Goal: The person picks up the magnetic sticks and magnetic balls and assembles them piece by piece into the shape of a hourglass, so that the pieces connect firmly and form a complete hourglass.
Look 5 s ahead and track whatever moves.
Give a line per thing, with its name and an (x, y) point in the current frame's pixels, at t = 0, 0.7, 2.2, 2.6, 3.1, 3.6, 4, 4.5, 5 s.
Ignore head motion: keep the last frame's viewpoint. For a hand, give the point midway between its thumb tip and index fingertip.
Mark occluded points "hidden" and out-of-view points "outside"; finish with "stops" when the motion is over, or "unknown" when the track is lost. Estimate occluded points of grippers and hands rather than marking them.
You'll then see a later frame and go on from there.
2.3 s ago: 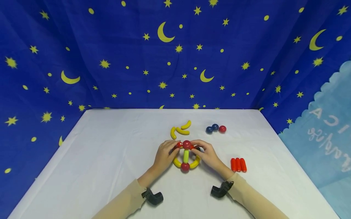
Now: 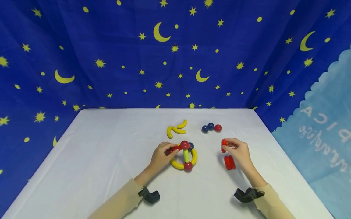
red magnetic stick: (224, 146) (182, 135) stops
red magnetic stick: (232, 162) (232, 162) (234, 161) (219, 141) (191, 136) stops
red magnetic ball: (218, 128) (218, 128) (218, 128) (218, 128) (218, 128) (218, 128) (218, 128) (218, 130) (194, 119)
right hand: (222, 143) (180, 133) (232, 155) (217, 136) (190, 131) (203, 123) (216, 124) (217, 129) (194, 118)

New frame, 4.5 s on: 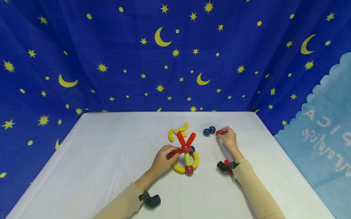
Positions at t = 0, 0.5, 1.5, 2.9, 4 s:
red magnetic ball: (219, 133) (195, 121) (177, 129) (176, 130) (173, 132)
blue magnetic ball: (206, 132) hidden hidden (198, 126) (194, 129)
left hand: (178, 153) (178, 153) (171, 126) (176, 130) (173, 133)
right hand: (218, 132) (195, 120) (189, 121) (196, 125) (184, 131)

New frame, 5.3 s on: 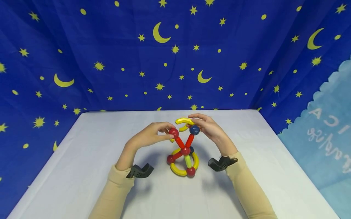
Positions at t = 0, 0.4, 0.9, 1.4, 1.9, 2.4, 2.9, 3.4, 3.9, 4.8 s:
magnetic base assembly with yellow ring: (184, 162) (184, 162) (184, 162) (185, 166) (188, 170) (187, 169) (187, 169) (179, 161) stops
red magnetic stick: (179, 142) (179, 142) (179, 143) (180, 148) (183, 153) (183, 154) (183, 153) (175, 146) (173, 146) (173, 146)
red magnetic stick: (190, 141) (190, 141) (190, 141) (190, 144) (192, 145) (190, 145) (191, 145) (180, 137) (178, 136) (177, 136)
red magnetic stick: (230, 166) (230, 166) (230, 166) (230, 166) (221, 158) (197, 152) (197, 152) (186, 143) (183, 142) (183, 142)
red magnetic ball: (173, 133) (173, 134) (171, 135) (172, 141) (175, 148) (175, 149) (175, 148) (168, 142) (166, 142) (164, 142)
blue magnetic ball: (194, 130) (194, 130) (196, 131) (195, 132) (194, 133) (192, 132) (192, 133) (180, 125) (178, 124) (176, 125)
blue magnetic ball: (213, 129) (213, 129) (213, 129) (213, 129) (213, 129) (213, 129) (213, 129) (213, 129) (212, 128) (191, 129)
curved yellow magnetic stick: (184, 120) (183, 122) (184, 126) (182, 129) (180, 134) (179, 135) (179, 134) (169, 128) (166, 128) (165, 128)
left hand: (174, 134) (172, 130) (173, 133) (174, 136) (178, 141) (178, 141) (177, 141) (171, 134) (168, 132) (167, 133)
right hand: (189, 118) (186, 121) (187, 122) (221, 142) (217, 152) (195, 150) (189, 154) (180, 147) (204, 125) (189, 129)

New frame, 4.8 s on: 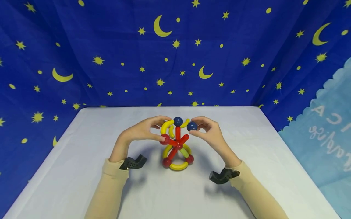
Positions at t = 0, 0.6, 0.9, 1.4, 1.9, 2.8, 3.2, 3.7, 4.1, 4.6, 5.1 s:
blue magnetic ball: (192, 127) (188, 132) (189, 133) (189, 133) (189, 133) (189, 133) (189, 133) (195, 136) (196, 133) (193, 135) (193, 135)
curved yellow magnetic stick: (171, 131) (171, 131) (171, 131) (171, 131) (183, 124) (192, 119) (191, 119) (188, 122) stops
right hand: (190, 126) (184, 133) (187, 126) (174, 129) (178, 134) (189, 114) (187, 116) (186, 119) (185, 118) (183, 118) (187, 113)

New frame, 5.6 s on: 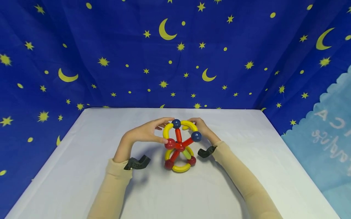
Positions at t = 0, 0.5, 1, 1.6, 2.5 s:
curved yellow magnetic stick: (186, 128) (203, 129) (201, 137) (187, 144) (186, 145)
right hand: (186, 125) (200, 129) (198, 138) (184, 145) (185, 130)

